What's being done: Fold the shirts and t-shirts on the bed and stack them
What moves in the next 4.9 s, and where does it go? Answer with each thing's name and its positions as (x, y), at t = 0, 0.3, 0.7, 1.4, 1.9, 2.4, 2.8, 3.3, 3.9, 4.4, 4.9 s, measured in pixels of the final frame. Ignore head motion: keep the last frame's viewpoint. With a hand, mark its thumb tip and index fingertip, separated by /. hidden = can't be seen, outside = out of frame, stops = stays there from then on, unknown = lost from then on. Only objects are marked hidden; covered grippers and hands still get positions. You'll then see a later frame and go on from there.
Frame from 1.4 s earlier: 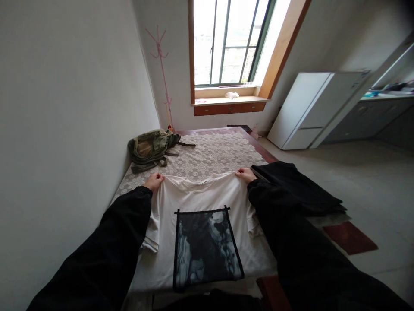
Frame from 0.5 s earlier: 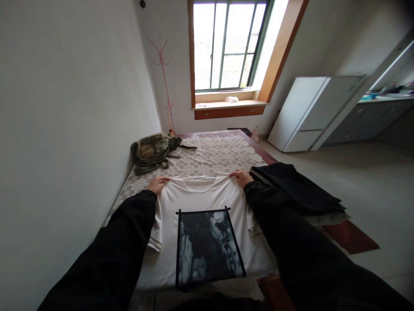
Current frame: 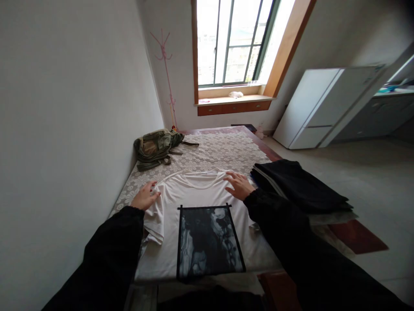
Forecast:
white t-shirt with black print: (207, 233) (209, 235) (202, 235) (201, 236) stops
left hand: (159, 193)/(157, 185) (158, 238)/(148, 234) (165, 234)/(160, 215) (168, 259)/(179, 257) (175, 248)/(176, 226) (172, 248)/(170, 226) (168, 251)/(170, 232) (169, 252)/(170, 231) (169, 257)/(175, 241) (155, 247)/(161, 242) (150, 240)/(150, 244)
right hand: (226, 188)/(222, 181) (195, 227)/(190, 220) (164, 225)/(162, 212) (168, 230)/(161, 224) (173, 216)/(168, 205) (174, 217)/(169, 205) (172, 221)/(166, 215) (174, 218)/(168, 213) (187, 207)/(180, 204) (188, 212)/(177, 206) (173, 226)/(169, 224)

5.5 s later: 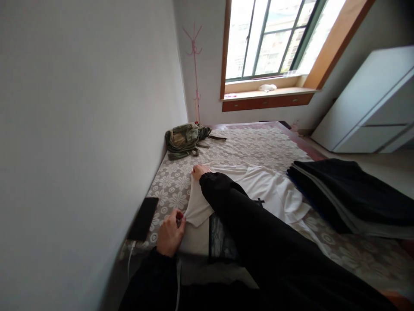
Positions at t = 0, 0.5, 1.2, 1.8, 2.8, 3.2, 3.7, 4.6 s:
white t-shirt with black print: (226, 227) (221, 223) (236, 225) (238, 224) (239, 220) (240, 217) (236, 218) (236, 220)
left hand: (182, 218)/(183, 219) (173, 212)/(173, 214) (199, 230)/(198, 209) (282, 198)/(284, 191) (288, 194)/(286, 190) (275, 176)/(278, 180) (267, 191)/(268, 183) (277, 175)/(271, 172)
right hand: (190, 172)/(192, 169) (190, 164)/(189, 166) (235, 215)/(234, 207) (293, 210)/(293, 203) (303, 211)/(307, 196) (276, 225)/(269, 200) (306, 240)/(297, 230) (311, 234)/(304, 228)

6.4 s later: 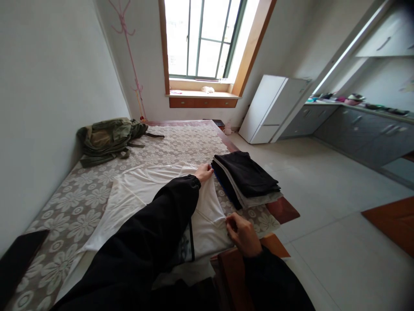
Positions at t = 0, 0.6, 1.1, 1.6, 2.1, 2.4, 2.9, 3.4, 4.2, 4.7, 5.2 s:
white t-shirt with black print: (162, 225) (166, 225) (166, 224) (164, 226) (162, 228) (163, 229) (164, 233) (165, 232) (160, 235) (159, 236) (159, 238)
left hand: (215, 172)/(212, 169) (187, 162)/(186, 159) (199, 167)/(198, 166) (212, 169)/(209, 169) (200, 181)/(196, 181) (196, 194)/(193, 194) (191, 187)/(192, 182) (185, 194)/(189, 188) (124, 243)/(133, 235) (94, 249)/(101, 240) (86, 261)/(94, 250)
right hand: (229, 224)/(227, 226) (227, 224)/(226, 225) (228, 225)/(226, 226) (227, 224)/(226, 220) (222, 226)/(213, 219) (220, 220)/(217, 223) (211, 220)/(207, 218) (221, 225)/(220, 228) (207, 225)/(205, 221) (214, 223)/(209, 220) (220, 225)/(216, 223)

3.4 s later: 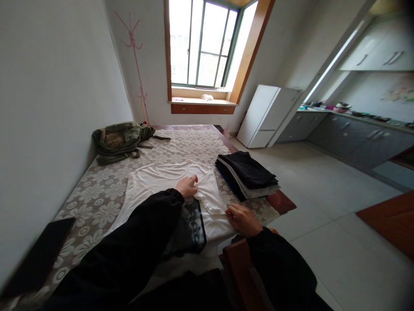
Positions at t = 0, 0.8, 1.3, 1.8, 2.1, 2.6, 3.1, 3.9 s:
left hand: (195, 188)/(198, 183) (146, 226)/(153, 220) (121, 231)/(125, 225) (116, 240)/(120, 233) (106, 246)/(105, 238) (107, 236)/(109, 233) (108, 236)/(107, 233) (104, 239)/(116, 234)
right hand: (228, 214)/(227, 217) (216, 214)/(214, 211) (222, 212)/(218, 210) (228, 213)/(224, 212) (229, 216)/(230, 214) (231, 213)/(230, 213) (234, 212)/(233, 212) (228, 210)/(226, 213)

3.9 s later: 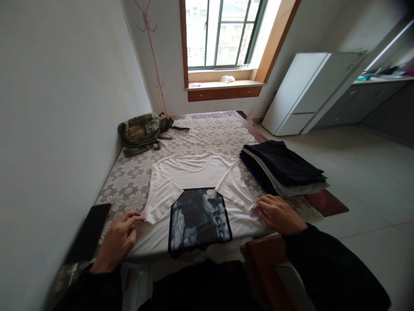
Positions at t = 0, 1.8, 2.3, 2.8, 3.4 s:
white t-shirt with black print: (199, 216) (200, 216) (200, 242) (200, 238) (201, 222)
right hand: (257, 208)/(254, 210) (231, 247)/(230, 244) (288, 285)/(270, 280) (287, 285)/(272, 248) (284, 244)/(279, 225)

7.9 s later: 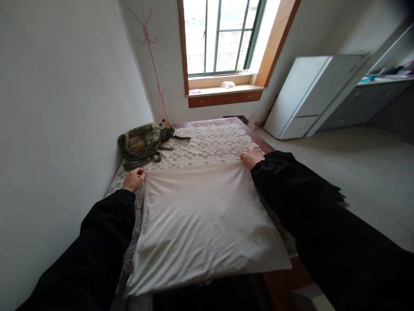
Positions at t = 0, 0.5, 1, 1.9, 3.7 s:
white t-shirt with black print: (204, 220) (202, 222) (200, 221) (203, 221) (204, 236)
left hand: (145, 175)/(145, 174) (143, 203)/(142, 201) (134, 292)/(125, 286) (122, 300)/(122, 306) outside
right hand: (245, 160)/(243, 162) (254, 197)/(253, 197) (293, 270)/(293, 262) (298, 264)/(296, 266) (332, 278)/(324, 274)

